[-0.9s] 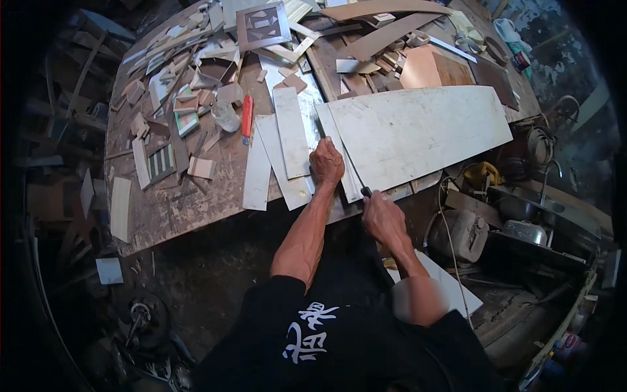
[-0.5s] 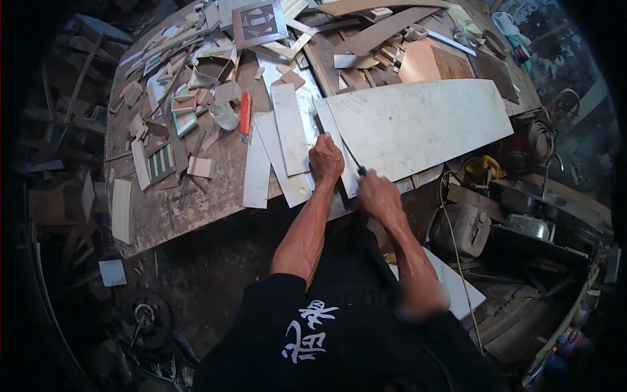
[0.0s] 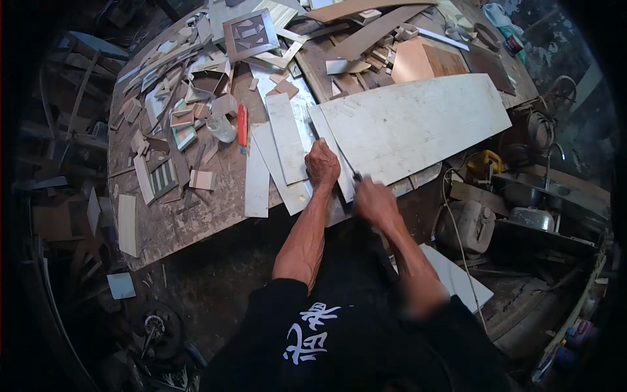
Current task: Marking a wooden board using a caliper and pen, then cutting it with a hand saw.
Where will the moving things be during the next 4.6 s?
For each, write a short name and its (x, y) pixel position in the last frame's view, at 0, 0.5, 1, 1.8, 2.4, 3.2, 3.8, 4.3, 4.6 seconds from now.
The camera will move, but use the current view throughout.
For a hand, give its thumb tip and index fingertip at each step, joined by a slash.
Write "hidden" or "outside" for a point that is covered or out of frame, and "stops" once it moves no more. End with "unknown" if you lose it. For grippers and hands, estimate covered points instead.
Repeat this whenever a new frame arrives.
hand saw with black handle: (357, 176) (357, 179) (356, 171) (363, 191) (358, 181) (367, 193) (352, 168) (367, 197) (357, 176)
right hand: (363, 189)/(369, 191) (362, 186)/(368, 191) (358, 182)/(366, 186) (367, 203)/(374, 204) (361, 190)/(369, 194) (369, 204)/(377, 211) (355, 176)/(363, 179) (372, 214)/(381, 214) (358, 190)/(366, 191)

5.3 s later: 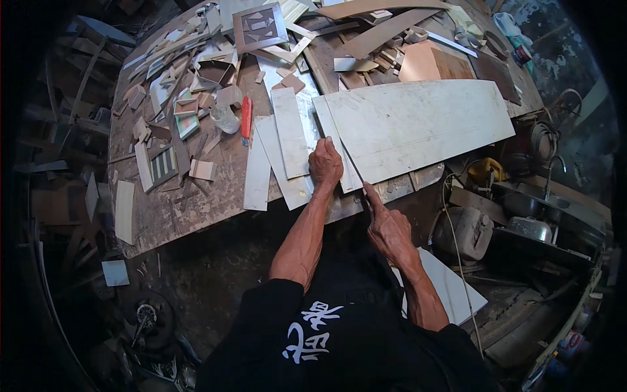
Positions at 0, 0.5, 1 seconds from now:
hand saw with black handle: (363, 184) (359, 172) (358, 166)
right hand: (375, 214)/(370, 186) (376, 204)/(368, 175) (370, 189)/(364, 162)

